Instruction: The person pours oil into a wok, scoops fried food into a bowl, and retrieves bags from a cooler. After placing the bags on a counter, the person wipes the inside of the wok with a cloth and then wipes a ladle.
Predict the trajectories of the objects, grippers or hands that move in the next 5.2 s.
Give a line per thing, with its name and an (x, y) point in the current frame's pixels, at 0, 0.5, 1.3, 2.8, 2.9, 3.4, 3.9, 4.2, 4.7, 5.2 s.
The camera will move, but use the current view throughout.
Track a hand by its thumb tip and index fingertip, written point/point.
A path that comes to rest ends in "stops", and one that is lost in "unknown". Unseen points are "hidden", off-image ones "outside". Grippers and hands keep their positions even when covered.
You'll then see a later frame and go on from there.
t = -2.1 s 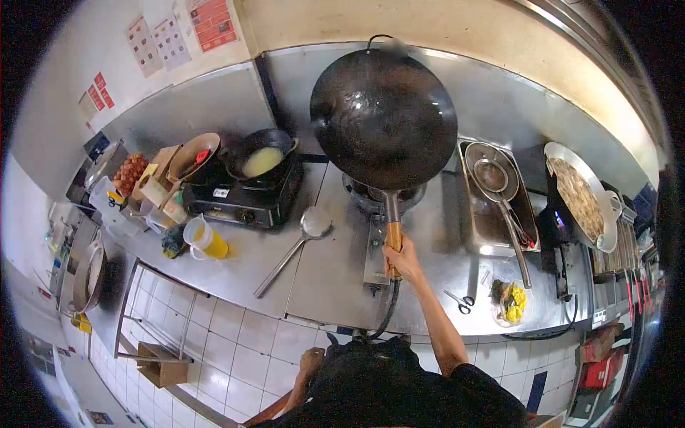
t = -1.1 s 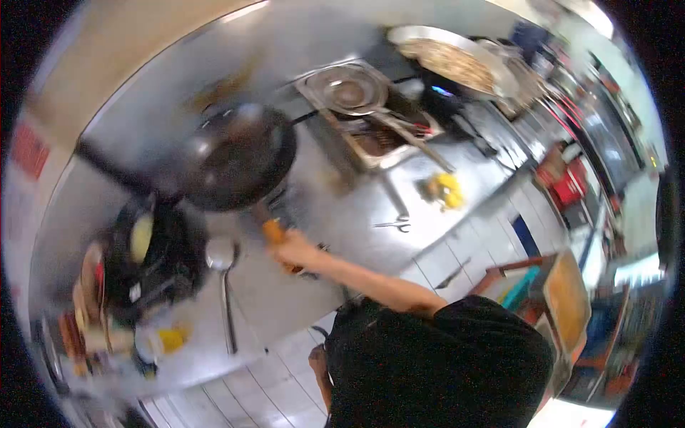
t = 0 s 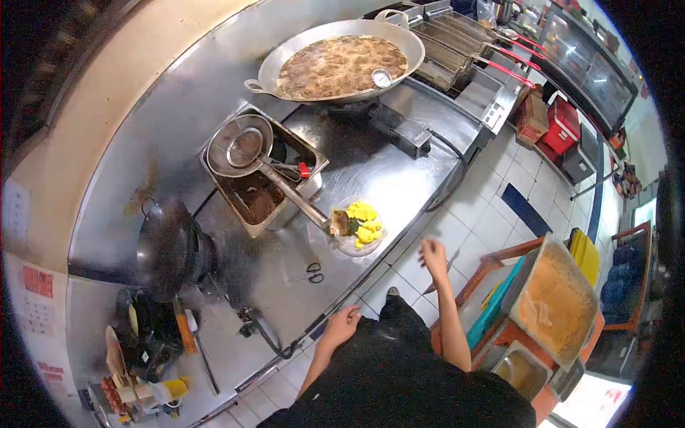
left hand: (358, 315)/(357, 308) (343, 282)/(342, 275) (282, 227)/(282, 223) (310, 236)/(309, 240) (312, 235)/(311, 239) (328, 219)/(325, 217) (326, 237)/(322, 232) (329, 234)/(324, 231) (347, 238)/(340, 230) (335, 234)/(333, 228)
right hand: (421, 240)/(419, 243) (433, 157)/(434, 156) (427, 148)/(430, 149) (339, 210)/(330, 207) (343, 211)/(337, 209) (346, 215)/(338, 213) (333, 216)/(325, 214) (335, 209)/(329, 209) (339, 198)/(331, 197) (338, 194)/(328, 191)

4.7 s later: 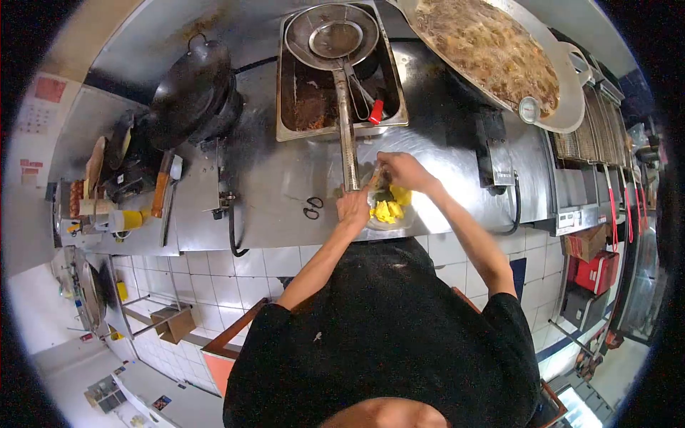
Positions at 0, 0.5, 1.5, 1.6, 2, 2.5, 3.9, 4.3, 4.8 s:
left hand: (366, 206)/(366, 192) (358, 197)/(359, 190) (367, 195)/(365, 191) (364, 195)/(362, 190) (357, 190)/(352, 182) (396, 208)/(389, 196) (587, 285)/(585, 285) (568, 292)/(568, 291) (562, 298)/(562, 297)
right hand: (388, 169)/(382, 163) (391, 165)/(384, 155) (361, 182)/(352, 172) (362, 176)/(357, 164) (411, 198)/(412, 201) (460, 228)/(457, 227) (588, 308)/(587, 309) (599, 294)/(597, 294) (617, 285)/(617, 283)

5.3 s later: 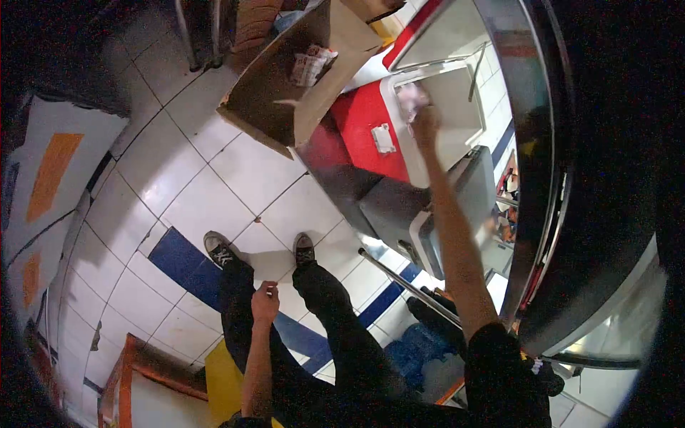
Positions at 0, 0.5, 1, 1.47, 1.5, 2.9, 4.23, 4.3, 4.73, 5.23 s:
red cooler with hinged lid: (412, 123) (400, 137) (395, 160) (390, 153) (390, 153) (390, 153) (402, 147) (405, 146) (378, 171) (373, 154)
round white wrapped food bag: hidden hidden hidden hidden hidden hidden (411, 160) (428, 179) (430, 336) outside
round white wrapped food bag: hidden hidden hidden hidden hidden hidden (434, 162) (448, 179) (451, 311) outside
left hand: (275, 289)/(275, 284) (281, 295)/(280, 293) (306, 312)/(305, 309) (297, 302)/(296, 300) (295, 300)/(294, 298) (295, 283)/(295, 280) (420, 82)/(375, 47) (425, 85)/(384, 48) (482, 231)/(474, 200) unknown
right hand: (413, 113)/(420, 100) (404, 188)/(409, 186) (405, 213)/(406, 201) (374, 158)/(373, 158) (371, 158)/(371, 158) (359, 133)/(365, 120) (413, 178)/(419, 162) (428, 191)/(429, 174) (460, 330)/(438, 311) unknown

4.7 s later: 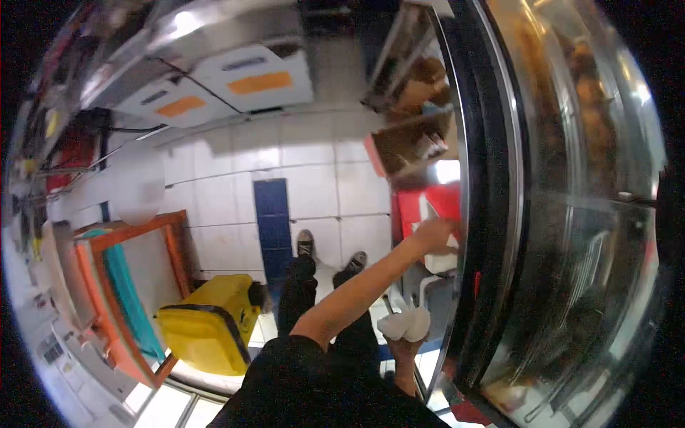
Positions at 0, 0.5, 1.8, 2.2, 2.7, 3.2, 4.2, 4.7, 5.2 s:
round white wrapped food bag: (394, 325) (145, 290) hidden (24, 161) (26, 154) (23, 153) (29, 150) hidden hidden
round white wrapped food bag: (417, 323) (214, 238) (40, 151) (39, 144) (44, 139) (44, 139) (44, 139) (44, 139) hidden
left hand: (453, 241)/(455, 224) (172, 279)/(189, 260) (22, 184)/(26, 177) (27, 164)/(32, 161) (31, 155)/(35, 154) (29, 150)/(30, 151) (35, 141)/(36, 139) (27, 167)/(29, 166) (44, 180)/(48, 179)
right hand: (415, 331)/(409, 315) (187, 250)/(192, 244) (31, 150)/(36, 149) (32, 145)/(37, 137) (33, 146)/(37, 149) (32, 144)/(34, 143) (36, 145)/(38, 144) (40, 177)/(42, 178) (28, 200)/(30, 200)

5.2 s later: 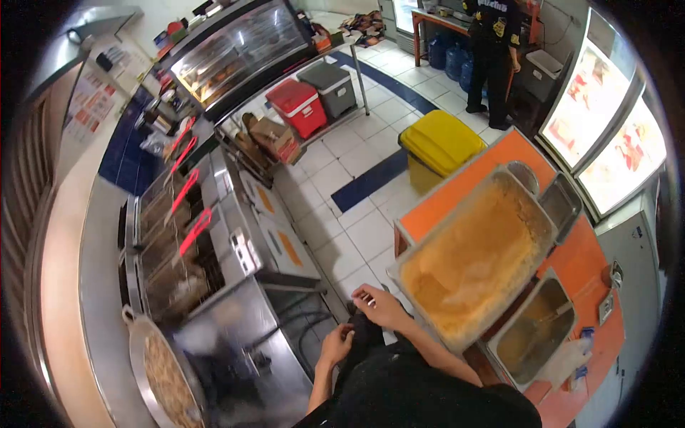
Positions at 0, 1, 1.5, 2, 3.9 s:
left hand: (352, 331)/(351, 325) (328, 141)/(325, 146) (375, 47)/(376, 51) (351, 44)/(352, 47) (257, 8)/(258, 8)
right hand: (357, 301)/(357, 297) (385, 54)/(387, 55) (403, 56)/(407, 61) (379, 15)/(380, 18) (294, 17)/(293, 18)

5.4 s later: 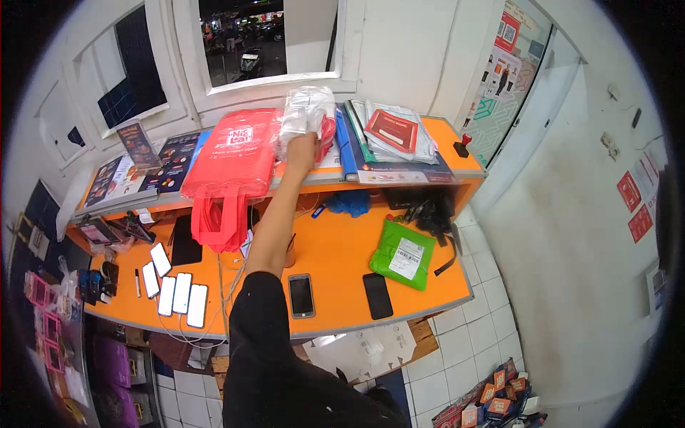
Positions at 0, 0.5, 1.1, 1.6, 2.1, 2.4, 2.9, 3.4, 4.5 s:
white paper napkin: (300, 133) (342, 203) (427, 369) (449, 407) (430, 359) outside hidden hidden hidden
white paper napkin: hidden hidden hidden (299, 126) (431, 290) outside hidden hidden hidden
left hand: (316, 143)/(313, 140) (330, 202)/(328, 195) (310, 139)/(309, 138) (318, 132)/(314, 136) (411, 316)/(416, 312) outside unknown
right hand: outside/(418, 427) (422, 392)/(426, 390) (432, 370)/(437, 362) (455, 405)/(462, 400) (437, 363)/(440, 351) outside unknown

